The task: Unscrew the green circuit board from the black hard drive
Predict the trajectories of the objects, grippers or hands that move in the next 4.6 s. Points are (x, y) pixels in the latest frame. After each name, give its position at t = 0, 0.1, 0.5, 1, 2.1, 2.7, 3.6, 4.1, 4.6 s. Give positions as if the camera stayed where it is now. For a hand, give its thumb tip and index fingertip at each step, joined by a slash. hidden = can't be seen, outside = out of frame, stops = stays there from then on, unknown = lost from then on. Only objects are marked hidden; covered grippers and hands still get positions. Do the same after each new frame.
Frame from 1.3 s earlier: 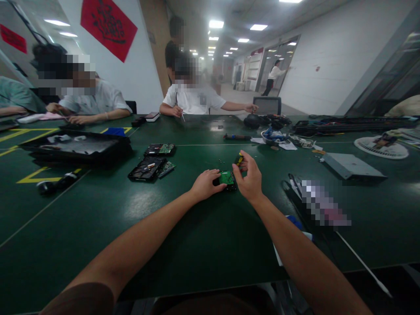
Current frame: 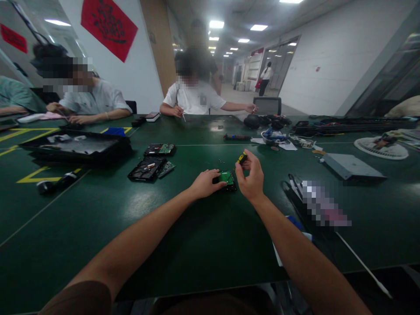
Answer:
yellow and black screwdriver: (240, 162) (244, 161) (244, 163) (247, 175) (249, 180) (249, 179) (250, 179) (251, 179) (251, 176)
black hard drive with green circuit board: (224, 181) (224, 181) (224, 182) (222, 182) (217, 188) stops
left hand: (226, 182)/(223, 175) (223, 177)/(223, 175) (221, 177)/(223, 173) (218, 197)/(222, 170) (214, 162)/(215, 156) (221, 162)/(225, 162) (222, 162)/(226, 161) (222, 159)/(225, 158) (240, 160)/(242, 158)
right hand: (239, 165)/(246, 149) (241, 164)/(249, 149) (242, 164)/(246, 150) (241, 168)/(242, 161) (241, 172)/(240, 170) (242, 172)/(240, 170) (242, 172)/(241, 170) (243, 172)/(242, 170) (242, 164)/(241, 161)

